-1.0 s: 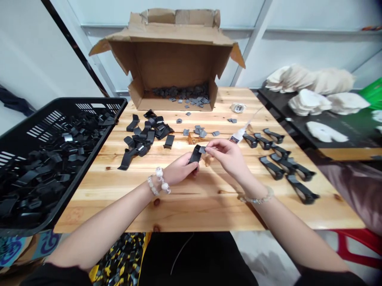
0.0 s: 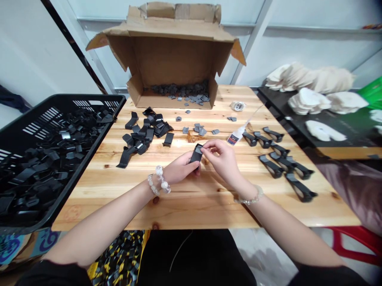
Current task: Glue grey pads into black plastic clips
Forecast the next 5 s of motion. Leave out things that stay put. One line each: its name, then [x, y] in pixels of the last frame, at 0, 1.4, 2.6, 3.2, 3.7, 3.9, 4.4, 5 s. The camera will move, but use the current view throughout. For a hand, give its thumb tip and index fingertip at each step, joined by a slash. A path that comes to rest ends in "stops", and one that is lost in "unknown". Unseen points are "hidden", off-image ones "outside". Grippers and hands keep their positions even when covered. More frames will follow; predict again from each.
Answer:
black plastic clip: [196, 154] [198, 157] [196, 152] [190, 147] [213, 148] [282, 136] [303, 157] [299, 154]
small grey pad: [199, 148] [202, 151] [199, 147] [193, 140] [212, 141] [281, 127] hidden hidden
left hand: [205, 163]/[201, 162] [202, 166]/[200, 166] [201, 161]/[199, 162] [193, 154]/[195, 151] [202, 158]/[197, 160] [204, 159]/[198, 161] [205, 161]/[199, 160] [205, 163]/[201, 161]
right hand: [203, 149]/[204, 150] [199, 152]/[201, 151] [205, 147]/[199, 145] [195, 159]/[188, 151] [215, 159]/[210, 157] [282, 147]/[274, 142] [303, 153]/[300, 155] [298, 142]/[298, 145]

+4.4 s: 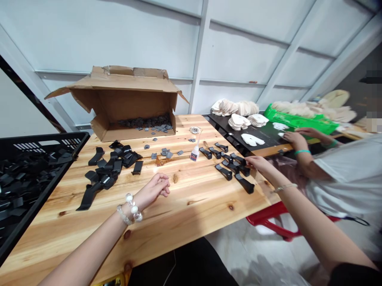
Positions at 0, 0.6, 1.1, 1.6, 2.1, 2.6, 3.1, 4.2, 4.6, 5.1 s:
black plastic clip: [137, 168] [137, 168] [137, 168] [136, 166] [157, 175] [158, 171] [161, 171] [155, 168] [154, 172] [154, 174]
small grey pad: hidden hidden hidden [170, 159] [171, 171] [169, 167] [166, 171] [161, 174] stops
left hand: [171, 180]/[168, 180] [171, 181]/[169, 182] [165, 178]/[165, 176] [141, 171]/[138, 166] [155, 180]/[156, 172] [157, 177]/[156, 171] [159, 172]/[164, 178] [163, 173]/[160, 175] [160, 175]/[160, 176] [159, 174]/[160, 177]
right hand: [242, 158]/[241, 159] [235, 151]/[235, 153] [167, 165]/[169, 162] [170, 158]/[169, 155] [168, 167]/[173, 167] [169, 167]/[173, 165] [166, 171]/[169, 168] [162, 177]/[165, 172] [162, 177]/[163, 171] [162, 178]/[161, 173]

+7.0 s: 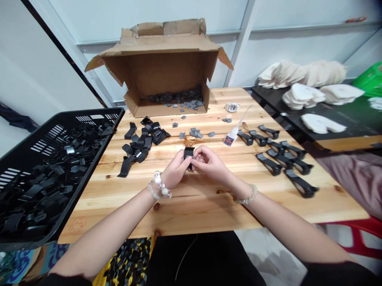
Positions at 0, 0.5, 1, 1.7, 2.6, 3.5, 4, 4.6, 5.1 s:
black plastic clip: [189, 156] [181, 153] [184, 155] [191, 162] [194, 165] stops
white glue bottle: [231, 136] [231, 136] [236, 129] [250, 121] [240, 132] [241, 133] [241, 132] [241, 118] [229, 113]
left hand: [194, 155]/[194, 157] [187, 152]/[185, 153] [190, 153]/[187, 155] [197, 161]/[194, 164] [199, 164]/[196, 167] stops
right hand: [191, 159]/[197, 158] [242, 132]/[248, 133] [227, 133]/[230, 132] [249, 117]/[252, 123] [235, 130]/[241, 126] [235, 131]/[241, 126] [243, 125]/[247, 126] [259, 80]/[250, 106] [251, 45]/[246, 100]

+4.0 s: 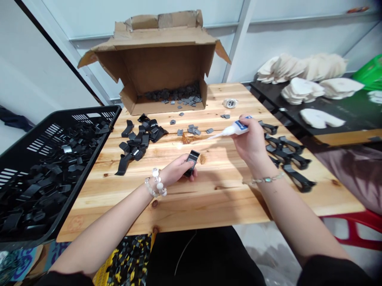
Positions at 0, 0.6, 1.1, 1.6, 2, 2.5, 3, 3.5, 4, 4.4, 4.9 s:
white glue bottle: [238, 127] [238, 113] [227, 108] [212, 116] [212, 116] [212, 115] [207, 118] [209, 117] [213, 115] [212, 117] [211, 118]
right hand: [240, 120]/[244, 121] [257, 73]/[247, 101] [247, 33]/[242, 93] [231, 42]/[225, 101] [230, 43]/[224, 101] [236, 36]/[223, 102] [224, 46]/[217, 106] [230, 40]/[219, 106] [232, 39]/[223, 104] [215, 51]/[221, 104] [211, 62]/[221, 106]

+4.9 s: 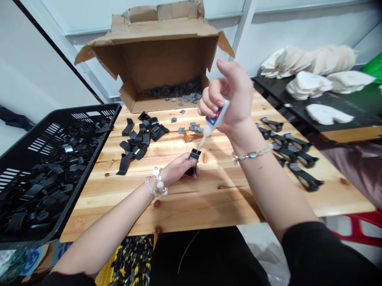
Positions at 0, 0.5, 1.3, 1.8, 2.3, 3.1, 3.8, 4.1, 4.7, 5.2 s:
white glue bottle: [215, 115] [241, 98] [235, 130] [231, 133] [219, 141] stops
left hand: [200, 161]/[195, 163] [197, 160]/[195, 163] [198, 160]/[195, 163] [198, 159]/[195, 163] [194, 157]/[194, 159] [202, 160]/[203, 156] [201, 163]/[204, 161] stops
right hand: [216, 54]/[227, 103] [255, 71]/[251, 89] [235, 130]/[234, 124] [231, 128]/[230, 130] [212, 148]/[218, 141] [201, 159]/[201, 159] [205, 154]/[206, 155] [206, 153]/[206, 155] [206, 154]/[207, 155] [206, 154]/[209, 150]

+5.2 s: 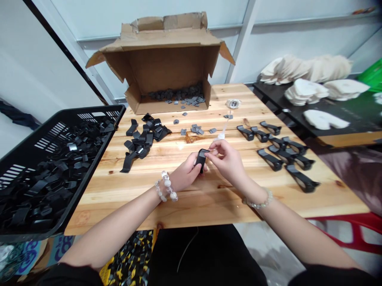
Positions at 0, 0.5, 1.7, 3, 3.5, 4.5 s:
black plastic clip: [201, 160] [201, 159] [195, 165] [193, 162] [190, 161] [189, 159]
small grey pad: [204, 152] [202, 152] [198, 157] [196, 155] [194, 153] [192, 151]
left hand: [205, 163]/[207, 159] [206, 164]/[207, 158] [200, 158]/[200, 163] [198, 155]/[199, 157] [195, 153]/[195, 155] [194, 151]/[192, 154]
right hand: [207, 154]/[210, 150] [206, 152]/[207, 149] [202, 156]/[199, 156] [202, 152]/[201, 156] [207, 147]/[205, 153] [207, 148]/[206, 155]

